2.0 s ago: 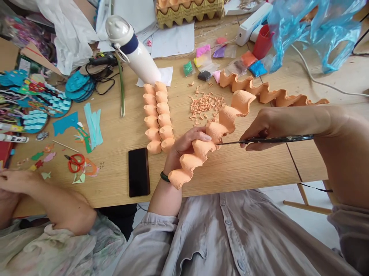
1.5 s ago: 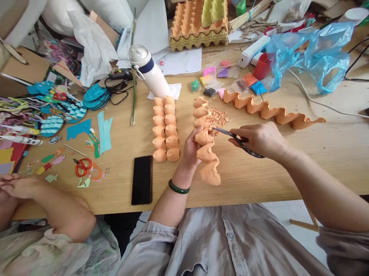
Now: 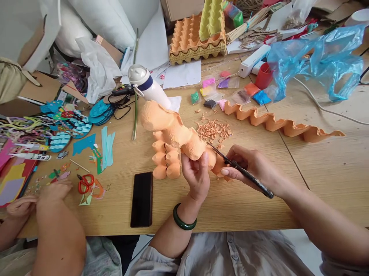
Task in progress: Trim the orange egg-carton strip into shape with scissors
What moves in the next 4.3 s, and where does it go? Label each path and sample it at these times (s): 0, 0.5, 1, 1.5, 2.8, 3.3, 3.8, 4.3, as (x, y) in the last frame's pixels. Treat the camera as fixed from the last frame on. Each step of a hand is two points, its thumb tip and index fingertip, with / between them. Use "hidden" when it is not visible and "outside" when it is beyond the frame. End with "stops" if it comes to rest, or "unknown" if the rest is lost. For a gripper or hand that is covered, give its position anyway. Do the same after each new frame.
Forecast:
orange egg-carton strip: (191, 144) (192, 149) (190, 144) (193, 142) (200, 154) (203, 155) (209, 156) (211, 156)
black-handled scissors: (238, 168) (240, 173) (234, 169) (235, 171) (236, 151) (231, 158) (232, 163) (232, 163)
left hand: (204, 152)/(196, 143) (208, 156)/(194, 145) (206, 153)/(196, 143) (208, 153)/(199, 145) (192, 136)/(205, 137) (193, 137)/(213, 140) (198, 139)/(219, 142) (201, 141)/(220, 146)
right hand: (218, 176)/(230, 167) (216, 175)/(233, 171) (211, 172)/(228, 166) (212, 163)/(230, 167) (218, 153)/(224, 147) (214, 161)/(222, 162) (212, 165)/(218, 163) (213, 164)/(227, 168)

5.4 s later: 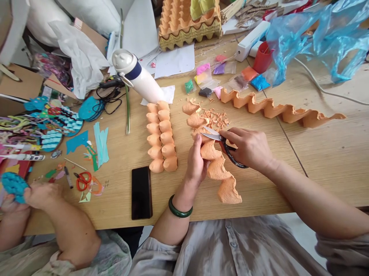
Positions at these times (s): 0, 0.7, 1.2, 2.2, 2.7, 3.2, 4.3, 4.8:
orange egg-carton strip: (209, 149) (207, 145) (205, 142) (202, 138) (204, 138) (203, 139) (204, 139) (203, 142)
black-handled scissors: (225, 143) (233, 141) (235, 145) (229, 155) (232, 150) (229, 150) (231, 150) (236, 144)
left hand: (198, 131)/(214, 131) (196, 130)/(208, 131) (202, 132)/(205, 132) (211, 142)/(204, 133) (207, 135)/(204, 128) (206, 137)/(204, 128) (207, 136)/(205, 129) (198, 134)/(201, 128)
right hand: (224, 142)/(218, 135) (218, 142)/(221, 139) (217, 148)/(220, 138) (216, 155)/(232, 156) (214, 151)/(230, 154) (224, 148)/(224, 149) (225, 146)/(230, 154) (216, 144)/(229, 151)

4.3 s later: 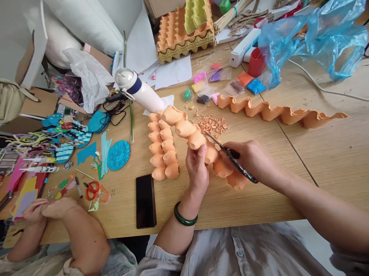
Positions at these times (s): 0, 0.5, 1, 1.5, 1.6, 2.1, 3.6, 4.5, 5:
orange egg-carton strip: (202, 146) (201, 149) (196, 150) (188, 143) (189, 142) (194, 143) (193, 144) (206, 151) (204, 152)
black-handled scissors: (230, 155) (234, 149) (232, 148) (231, 153) (232, 153) (234, 160) (236, 153) (231, 143) (230, 143)
left hand: (204, 143)/(203, 136) (196, 141)/(199, 134) (194, 143)/(197, 133) (201, 147)/(191, 134) (204, 148)/(192, 134) (210, 149)/(198, 137) (201, 142)/(194, 133) (206, 144)/(206, 140) (193, 135)/(207, 139)
right hand: (224, 151)/(230, 159) (214, 150)/(228, 156) (218, 150)/(219, 148) (211, 156)/(227, 163) (211, 155)/(224, 164) (213, 155)/(222, 168) (217, 140)/(222, 158) (216, 135)/(220, 144) (215, 134)/(219, 141)

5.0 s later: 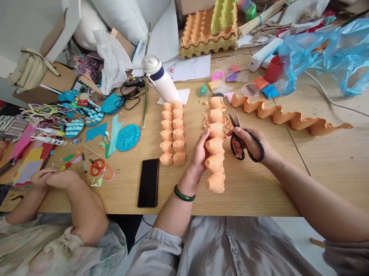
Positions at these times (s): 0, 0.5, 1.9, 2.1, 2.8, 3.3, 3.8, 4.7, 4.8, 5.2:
orange egg-carton strip: (216, 142) (219, 144) (226, 137) (216, 128) (216, 128) (215, 128) (217, 128) (211, 138) stops
black-handled scissors: (242, 136) (246, 133) (253, 128) (249, 133) (245, 140) (246, 140) (247, 141) (240, 149) (240, 149) (236, 147)
left hand: (209, 124)/(220, 131) (214, 127)/(225, 137) (236, 144)/(226, 125) (224, 137)/(213, 118) (226, 139)/(211, 117) (228, 139)/(211, 117) (229, 139)/(211, 117) (216, 131)/(211, 123) (215, 131)/(211, 122) (212, 130)/(213, 124)
right hand: (231, 125)/(231, 135) (234, 129)/(231, 127) (238, 119)/(245, 128) (237, 122)/(238, 133) (228, 135)/(239, 148) (230, 135)/(232, 145) (228, 136)/(232, 148) (223, 145)/(239, 156) (223, 144)/(239, 155) (226, 143)/(232, 151)

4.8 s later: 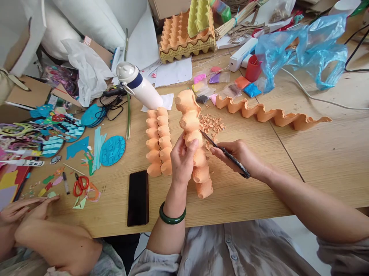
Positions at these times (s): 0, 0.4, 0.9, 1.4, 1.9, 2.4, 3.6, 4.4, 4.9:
orange egg-carton strip: (195, 144) (195, 146) (193, 155) (201, 153) (211, 156) (226, 143) (159, 146) (166, 148) (171, 144)
black-handled scissors: (225, 153) (223, 150) (224, 145) (235, 134) (235, 133) (251, 128) (227, 161) (224, 164) (218, 166)
left hand: (198, 137)/(195, 127) (194, 136)/(197, 130) (184, 134)/(201, 139) (201, 137)/(207, 144) (210, 140)/(217, 143) (237, 159)/(212, 124) (162, 139)/(164, 129) (174, 135)/(177, 136) (172, 133)/(177, 136)
right hand: (207, 151)/(226, 159) (211, 148)/(220, 154) (212, 148)/(215, 142) (221, 136)/(220, 133) (215, 138)/(222, 131) (231, 123)/(236, 121) (213, 173)/(218, 172) (204, 169)/(226, 174) (203, 169)/(223, 172)

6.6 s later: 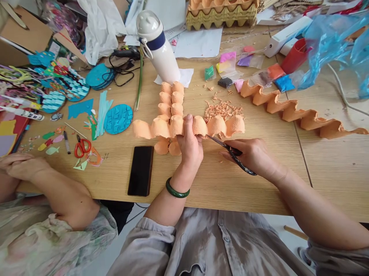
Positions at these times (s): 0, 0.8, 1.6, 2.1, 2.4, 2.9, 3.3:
orange egg-carton strip: (188, 126) (189, 127) (190, 127) (173, 128) (181, 128) (232, 144) (242, 147)
black-handled scissors: (231, 152) (230, 149) (229, 152) (237, 143) (256, 127) (268, 123) (271, 124)
left hand: (189, 114)/(188, 113) (189, 112)/(190, 112) (194, 112)/(197, 117) (171, 112)/(170, 107) (185, 117)/(185, 113) (248, 147)/(238, 119) (231, 135)/(237, 123)
right hand: (221, 151)/(225, 151) (226, 144)/(233, 147) (227, 147)/(228, 148) (231, 142)/(235, 134) (242, 121)/(238, 125) (253, 117)/(250, 111) (249, 120)/(253, 111)

